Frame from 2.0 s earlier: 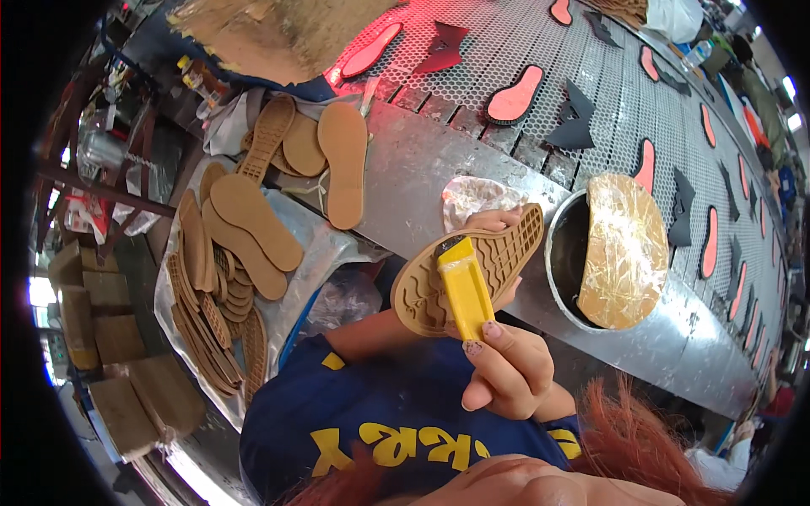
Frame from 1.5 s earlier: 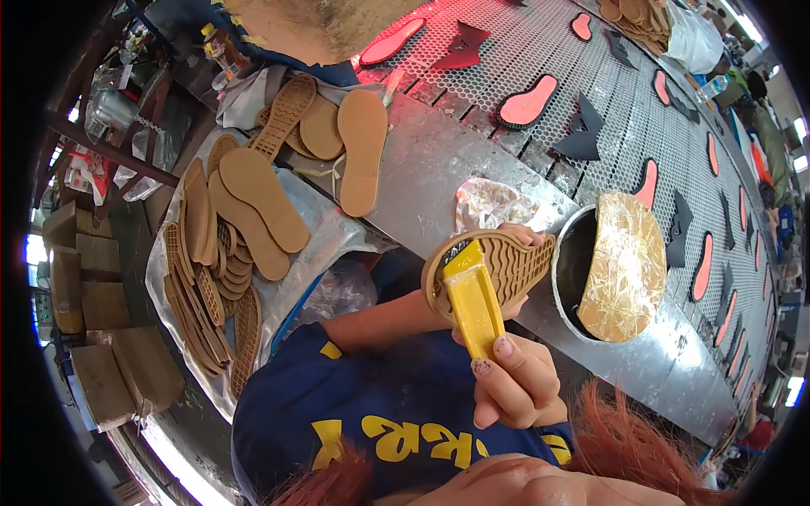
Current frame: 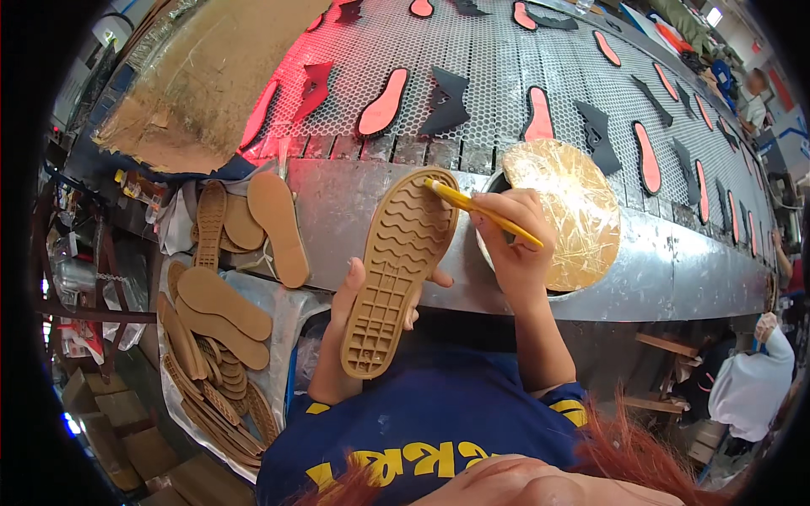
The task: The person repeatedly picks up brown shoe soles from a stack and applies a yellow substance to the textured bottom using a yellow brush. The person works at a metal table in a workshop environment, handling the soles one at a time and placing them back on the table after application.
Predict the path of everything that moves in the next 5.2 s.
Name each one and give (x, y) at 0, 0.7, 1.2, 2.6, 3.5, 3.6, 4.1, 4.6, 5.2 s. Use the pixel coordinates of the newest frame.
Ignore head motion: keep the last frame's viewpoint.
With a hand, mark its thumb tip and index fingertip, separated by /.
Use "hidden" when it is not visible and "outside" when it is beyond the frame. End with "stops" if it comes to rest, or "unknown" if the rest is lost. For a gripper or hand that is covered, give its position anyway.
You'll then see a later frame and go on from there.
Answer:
yellow brush: (483, 213) (448, 288) (434, 292) (576, 274) (524, 242) (515, 245) (531, 244) (539, 243) (509, 235)
brown shoe sole: (400, 269) (401, 270) (381, 283) (407, 69) (380, 56) stops
brown shoe sole: (278, 226) (278, 226) (278, 226) (278, 226) (280, 220) (282, 215) (327, 225) (435, 243) (463, 257)
left hand: (344, 248)/(422, 240) (358, 239)/(422, 238) (361, 233)/(424, 233) (363, 73)/(400, 67) (306, 254)/(264, 234) (301, 247)/(267, 232) (330, 292)/(364, 240) (386, 281)/(450, 275) (420, 318)/(470, 300)
right hand: (474, 223)/(471, 205) (446, 289)/(437, 280) (428, 308)/(413, 297) (575, 279)/(589, 266) (526, 245)/(526, 234) (519, 247)/(517, 237) (545, 243)/(545, 235) (547, 280)/(553, 255) (490, 281)/(513, 256)

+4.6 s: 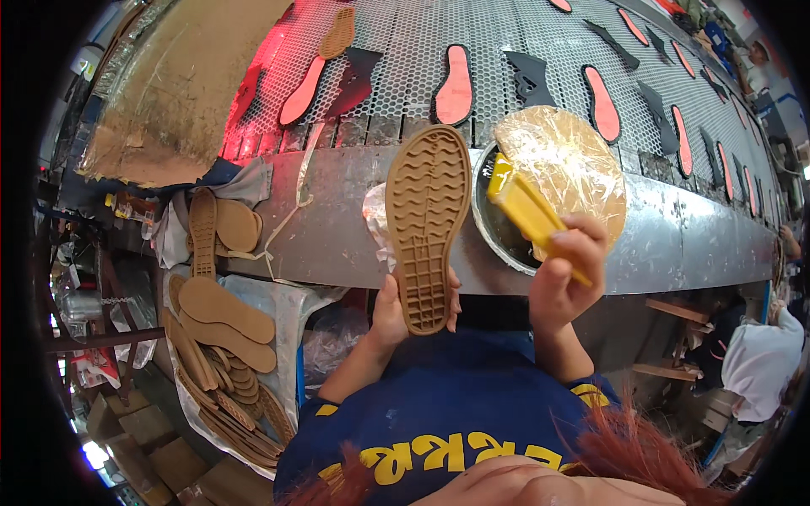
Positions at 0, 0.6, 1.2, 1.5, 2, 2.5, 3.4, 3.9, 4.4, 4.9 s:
yellow brush: (537, 220) (502, 214) (492, 222) (481, 240) (465, 281) (487, 297) (552, 219) (501, 214) (470, 262) (468, 306)
brown shoe sole: (425, 228) (455, 240) (458, 239) (463, 240) (446, 231) (449, 227) (435, 225) (461, 237) (438, 222) (431, 224)
left hand: (378, 272)/(447, 259) (415, 309)/(470, 283) (429, 311)/(467, 279) (414, 297)/(466, 269) (372, 244)/(450, 238) (374, 227)/(459, 231) (392, 244)/(450, 240) (387, 250)/(467, 254) (372, 232)/(449, 231) (362, 217)/(451, 210)
right hand: (547, 260)/(553, 231) (486, 265)/(508, 236) (481, 265)/(497, 244) (473, 278)/(504, 258) (460, 313)/(485, 294) (505, 319)/(525, 303) (583, 228)/(574, 215) (532, 238)/(529, 216) (496, 289)/(496, 264) (492, 338)/(491, 312)

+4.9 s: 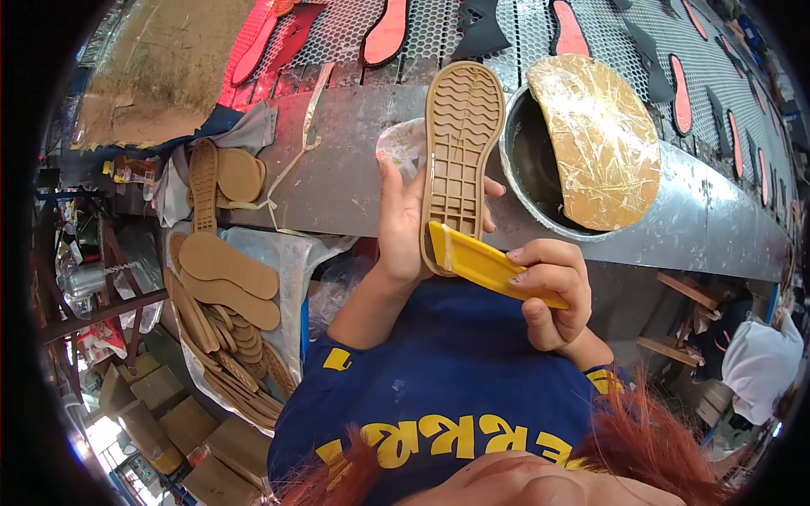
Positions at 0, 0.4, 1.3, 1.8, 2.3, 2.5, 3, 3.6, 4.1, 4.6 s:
yellow brush: (494, 267) (500, 270) (585, 169) (539, 179) (586, 184) (522, 190) (479, 194) (413, 246) (359, 292) (359, 310)
brown shoe sole: (458, 167) (473, 184) (453, 185) (391, 192) (374, 220) (379, 223) (391, 235) (379, 239) (395, 236) (407, 230)
left hand: (373, 159)/(477, 154) (388, 159)/(490, 167) (389, 181)/(465, 179) (397, 219)/(378, 152) (445, 214)/(391, 163) (453, 217)/(400, 165) (461, 239)/(409, 168) (460, 204)/(398, 163) (469, 204)/(417, 157) (482, 215)/(463, 168)
right hand: (519, 305)/(519, 275) (553, 284)/(536, 268) (623, 187)/(615, 179) (559, 186)/(558, 180) (629, 201)/(619, 186) (570, 240)/(558, 217) (505, 269)/(505, 231) (420, 344)/(428, 296) (390, 399)/(384, 349) (404, 409)/(394, 362)

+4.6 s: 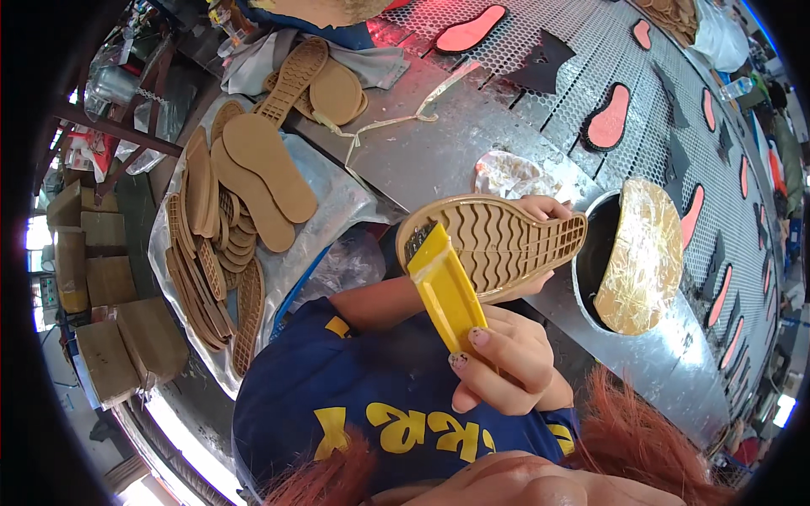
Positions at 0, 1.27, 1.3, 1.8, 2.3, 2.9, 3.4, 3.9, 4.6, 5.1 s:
yellow brush: (449, 293) (593, 217) (593, 217) (598, 229) (597, 233) (586, 259) (502, 319) (508, 334) (635, 335) (646, 298)
brown shoe sole: (491, 247) (509, 216) (509, 216) (509, 220) (503, 225) (501, 232) (506, 226) (503, 227) outside (584, 17)
left hand: (553, 270)/(569, 230) (468, 242)/(541, 232) (469, 244)/(541, 234) (469, 251)/(537, 243) (460, 187)/(545, 229) (469, 189)/(538, 223) (492, 171)/(558, 200) (494, 175)/(550, 194) (624, 20)/(629, 35) (409, 127)/(382, 87)
right hand: (441, 400)/(460, 354) (580, 273)/(598, 228) (578, 272)/(599, 228) (582, 280)/(603, 241) (590, 246)/(615, 234) (570, 252)/(589, 231) (501, 302)/(510, 280) (500, 324)/(511, 307) (639, 338)/(651, 329) (652, 308)/(658, 290)

